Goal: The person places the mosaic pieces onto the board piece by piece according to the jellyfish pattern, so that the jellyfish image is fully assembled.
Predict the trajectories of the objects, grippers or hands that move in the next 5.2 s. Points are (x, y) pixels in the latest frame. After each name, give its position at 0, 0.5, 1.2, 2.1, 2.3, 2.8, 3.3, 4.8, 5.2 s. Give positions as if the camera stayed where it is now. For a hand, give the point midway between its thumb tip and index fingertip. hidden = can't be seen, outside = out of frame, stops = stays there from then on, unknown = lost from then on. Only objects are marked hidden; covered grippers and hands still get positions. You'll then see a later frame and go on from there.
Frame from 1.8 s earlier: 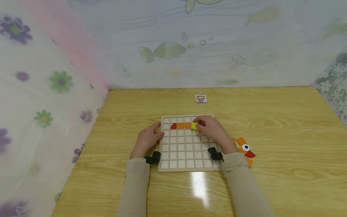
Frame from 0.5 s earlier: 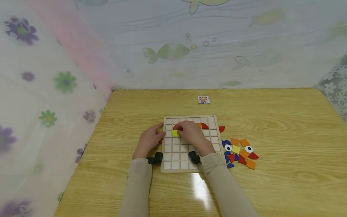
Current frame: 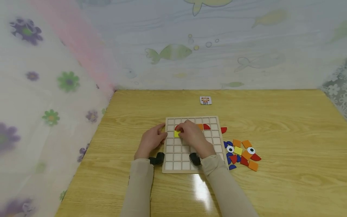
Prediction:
round white eye tile: (251, 151) (251, 151) (251, 151) (251, 151) (251, 151) (251, 151) (251, 150) (240, 143) (240, 143)
right hand: (177, 133) (176, 130) (187, 130) (214, 136) (222, 133) (241, 137) (249, 149) (238, 144) (237, 143)

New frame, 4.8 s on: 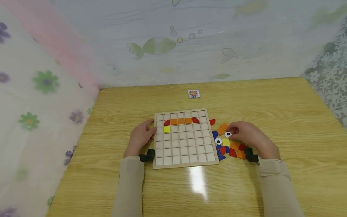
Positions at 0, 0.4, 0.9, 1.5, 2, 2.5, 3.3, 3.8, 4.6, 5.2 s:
round white eye tile: (228, 134) (228, 135) (220, 132) (201, 129) (186, 127) (175, 128) stops
right hand: (227, 136) (225, 135) (216, 131) (198, 128) (184, 124) (173, 126) (172, 126) (180, 126) (200, 132) (216, 140)

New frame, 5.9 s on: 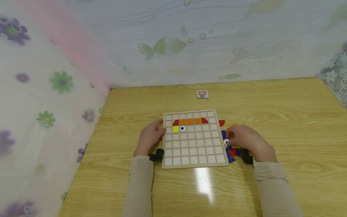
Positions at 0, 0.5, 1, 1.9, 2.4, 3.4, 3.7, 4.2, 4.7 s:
round white eye tile: (227, 142) (227, 142) (224, 134) (204, 128) (199, 128) stops
right hand: (226, 142) (226, 143) (222, 136) (202, 127) (198, 126) (197, 127) (198, 128) (212, 132) (228, 139)

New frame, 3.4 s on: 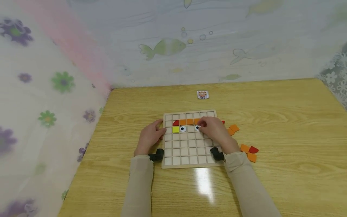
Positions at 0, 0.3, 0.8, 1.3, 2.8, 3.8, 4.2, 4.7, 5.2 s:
yellow square tile: hidden hidden hidden (234, 146) (233, 143) (210, 130) (205, 127) stops
right hand: (197, 127) (197, 128) (211, 132) (227, 140) (228, 142) (208, 128) (204, 125) stops

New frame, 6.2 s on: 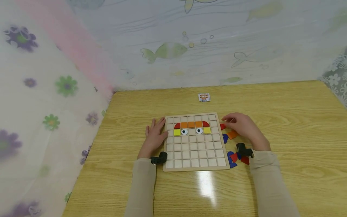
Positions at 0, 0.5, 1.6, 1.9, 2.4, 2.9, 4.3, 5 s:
red quarter-circle tile: (223, 126) (223, 127) (206, 128) (199, 129) (182, 132) (178, 137) stops
right hand: (222, 123) (221, 127) (203, 128) (196, 128) (179, 131) (175, 135) (174, 138) (181, 130)

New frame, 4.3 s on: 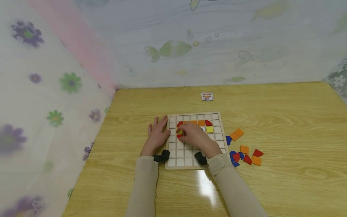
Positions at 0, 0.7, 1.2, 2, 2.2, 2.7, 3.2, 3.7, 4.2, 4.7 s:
orange square tile: (239, 133) (239, 133) (239, 133) (239, 133) (240, 132) (240, 130) (229, 126) (213, 132) (197, 136) (191, 135)
right hand: (176, 137) (183, 129) (202, 126) (235, 129) (236, 133) (236, 130) (225, 124) (209, 129) (195, 135) (189, 133)

